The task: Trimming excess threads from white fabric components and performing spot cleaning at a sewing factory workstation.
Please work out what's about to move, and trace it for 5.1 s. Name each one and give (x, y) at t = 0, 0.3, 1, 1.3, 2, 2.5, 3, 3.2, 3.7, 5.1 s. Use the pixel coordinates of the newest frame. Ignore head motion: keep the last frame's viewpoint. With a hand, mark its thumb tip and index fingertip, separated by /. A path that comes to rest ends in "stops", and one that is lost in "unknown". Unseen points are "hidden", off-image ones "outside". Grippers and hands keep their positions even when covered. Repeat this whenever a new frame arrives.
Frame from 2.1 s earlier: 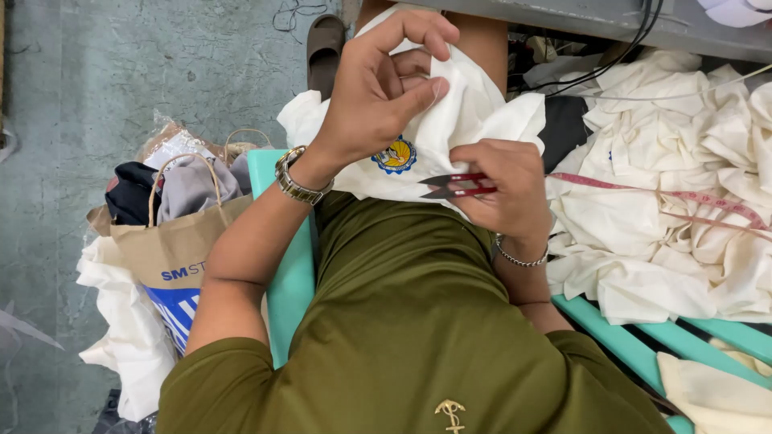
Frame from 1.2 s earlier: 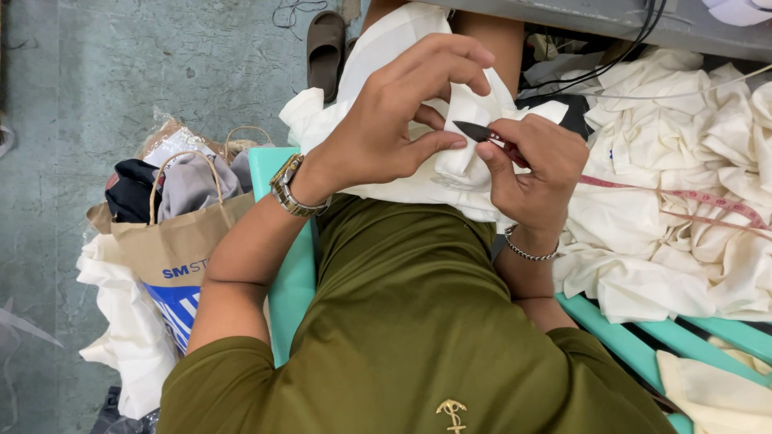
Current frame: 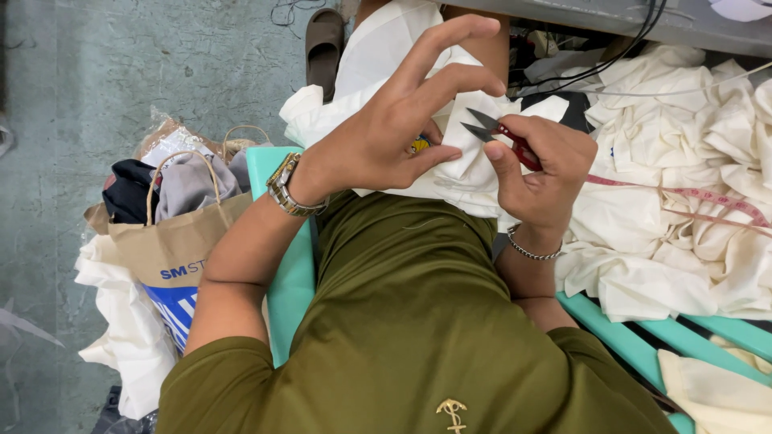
white garment with embroidered logo: (446, 128) (447, 128) (446, 128) (435, 124) (431, 122) (434, 117) (435, 107) (438, 106) (446, 110) (450, 112)
red thread snips: (504, 135) (503, 135) (498, 130) (498, 140) (475, 168) (471, 170) (497, 144) (493, 134) (492, 135) (506, 125)
left hand: (463, 154)/(502, 92) (462, 151)/(500, 92) (475, 145)/(495, 82) (439, 65)/(437, 29) (422, 56)/(425, 113) (438, 66)/(442, 55) (444, 123)/(461, 31) (448, 134)/(469, 42) (456, 154)/(479, 52) (462, 144)/(490, 68)
right hand: (490, 144)/(497, 133) (491, 141)/(495, 132) (475, 135)/(484, 133) (470, 130)/(488, 146) (448, 160)/(463, 162) (443, 165)/(458, 164) (484, 150)/(487, 143) (477, 137)/(486, 135) (477, 130)/(483, 140) (490, 132)/(499, 117)

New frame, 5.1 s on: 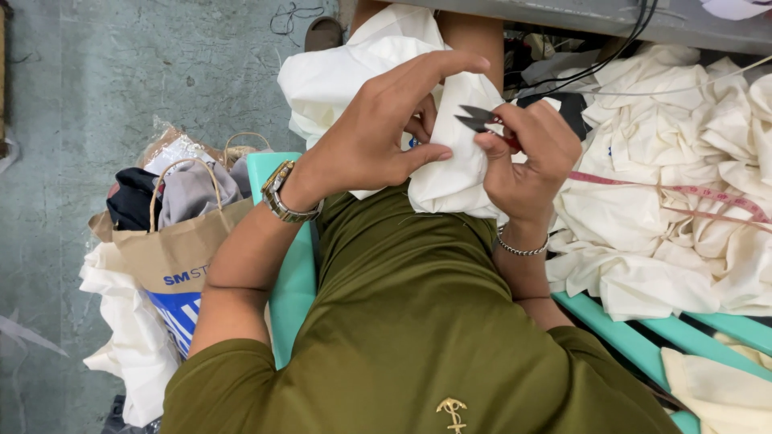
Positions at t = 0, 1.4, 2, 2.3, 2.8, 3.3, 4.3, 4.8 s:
white garment with embroidered logo: (442, 116) (445, 119) (431, 125) (438, 117) (437, 118) (441, 120) (436, 114) (432, 130)
red thread snips: (497, 127) (495, 128) (456, 170) (454, 172) (505, 133) (505, 122) (445, 167) (466, 104)
left hand: (455, 146)/(478, 72) (474, 164)/(489, 71) (444, 105)/(433, 75) (437, 126)/(451, 59) (441, 132)/(463, 47) (443, 142)/(475, 63) (443, 127)/(441, 60) (464, 117)/(464, 99)
right hand: (481, 134)/(491, 119) (477, 137)/(484, 127) (458, 154)/(445, 156) (438, 151)/(445, 155) (497, 139)/(494, 129) (492, 119)/(493, 121) (433, 163)/(438, 160) (481, 114)/(482, 97)

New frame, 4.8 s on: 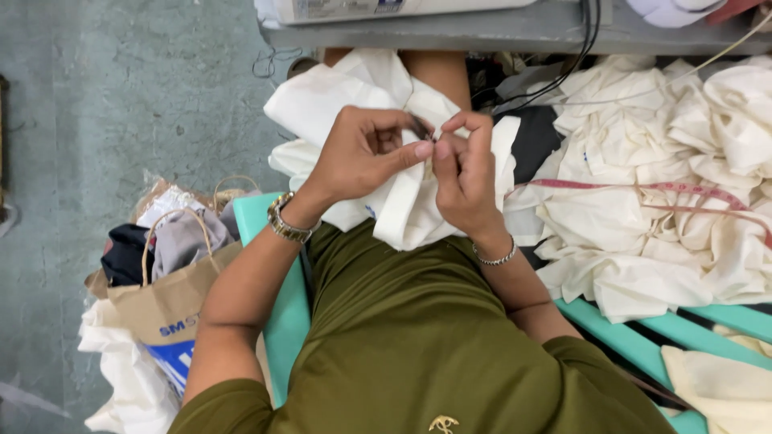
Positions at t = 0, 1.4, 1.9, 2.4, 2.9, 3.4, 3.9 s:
red thread snips: (432, 137) (424, 143) (423, 143) (409, 134) (413, 132) (428, 143) (469, 129)
left hand: (431, 149)/(430, 132) (415, 127)/(412, 138) (415, 128)/(413, 137) (402, 113)/(388, 130) (404, 115)/(394, 127) (419, 132)/(417, 136) (415, 134)/(408, 61)

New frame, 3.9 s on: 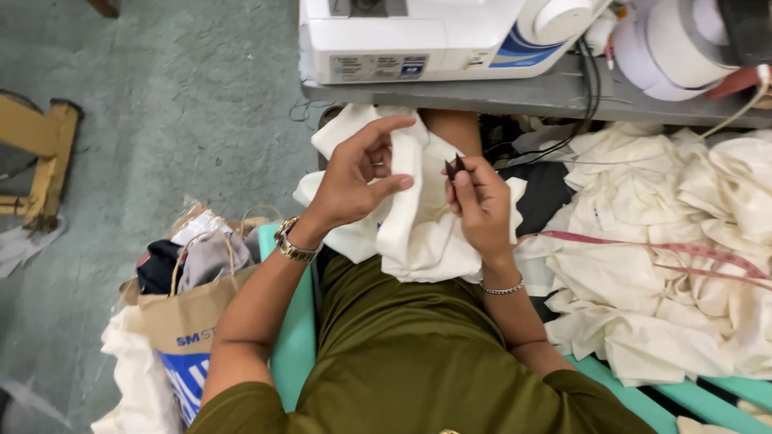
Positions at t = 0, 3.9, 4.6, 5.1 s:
white garment with embroidered logo: (408, 199) (419, 209) stops
red thread snips: (460, 180) (391, 161) (389, 163) (386, 166)
left hand: (412, 180)/(408, 121) (377, 139)/(378, 147) (375, 144)/(377, 150) (371, 146)/(373, 147)

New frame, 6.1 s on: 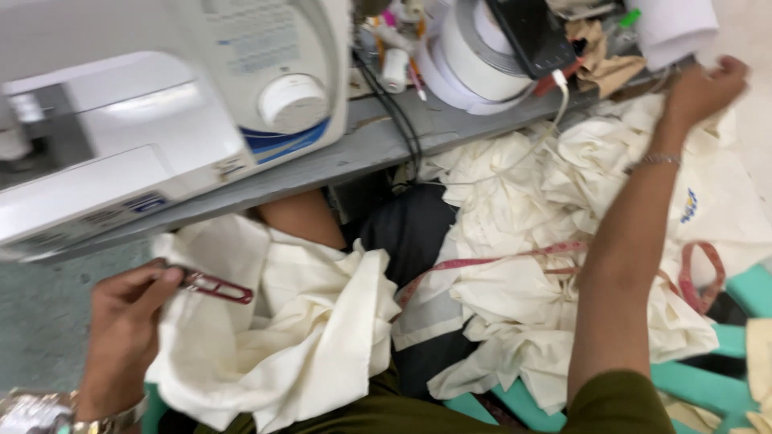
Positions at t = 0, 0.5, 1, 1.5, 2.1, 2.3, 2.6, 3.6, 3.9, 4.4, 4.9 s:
white garment with embroidered logo: (275, 325) (225, 358) (122, 433) (118, 420) (137, 408) (131, 407) (136, 405) (134, 422) (139, 418) (153, 415) (163, 387)
red thread snips: (210, 285) (249, 307) (206, 358) (206, 382) (197, 393) (196, 394) (189, 414) (219, 366) (224, 369) (235, 384) (235, 387)
left hand: (181, 273)/(185, 270) (217, 291)/(212, 304) (123, 405)/(119, 363) outside/(113, 352) (167, 427)/(137, 356) (162, 433)/(132, 355) outside/(136, 348) outside/(144, 356) outside/(143, 355) outside/(175, 393) outside/(197, 431)
right hand: (704, 69)/(721, 61) (391, 290)/(387, 252) (203, 361)/(211, 348) (187, 405)/(216, 365) (178, 411)/(204, 378) (176, 415)/(205, 379) (166, 430)/(199, 396) (197, 395)/(233, 352) (206, 392)/(239, 357) (195, 397)/(220, 346) (206, 389)/(232, 378)

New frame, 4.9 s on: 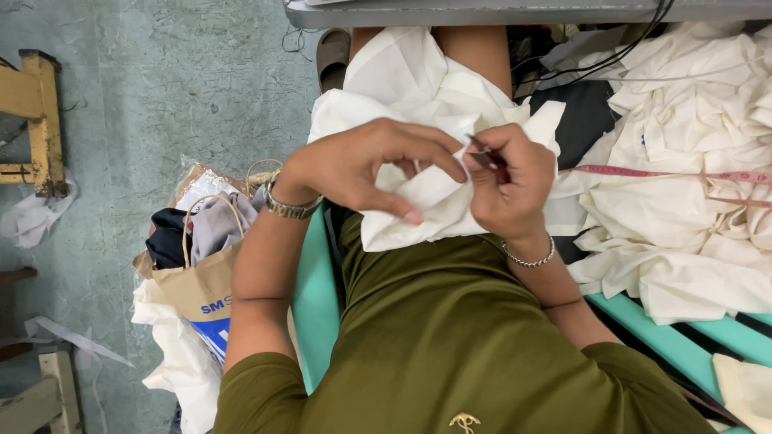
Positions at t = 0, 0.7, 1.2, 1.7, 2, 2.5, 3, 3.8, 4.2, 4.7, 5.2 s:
white garment with embroidered logo: (434, 135) (438, 142) (431, 139) (431, 141) (431, 140) (430, 142) (429, 142) (424, 144) stops
red thread snips: (490, 158) (507, 299) (491, 149) (508, 144) (495, 149) (539, 174) (517, 166) (486, 155) (480, 157) (481, 158) (488, 154)
left hand: (420, 222)/(461, 180) (440, 133)/(451, 118) (446, 158)/(455, 98) (439, 164)/(455, 102) (442, 160)/(453, 102) (440, 162)/(452, 104) (440, 161)/(452, 105) (442, 167)/(454, 110) (441, 169)/(457, 114) (440, 169)/(456, 114) (437, 163)/(451, 107)
right hand: (473, 147)/(476, 155) (531, 327)/(469, 281) (475, 159)/(487, 144) (491, 157)/(493, 143) (480, 166)/(485, 149) (522, 192)/(517, 155) (626, 290)/(586, 266) (472, 168)/(481, 152) (469, 164)/(478, 157) (469, 165)/(478, 160) (458, 150)/(470, 151)

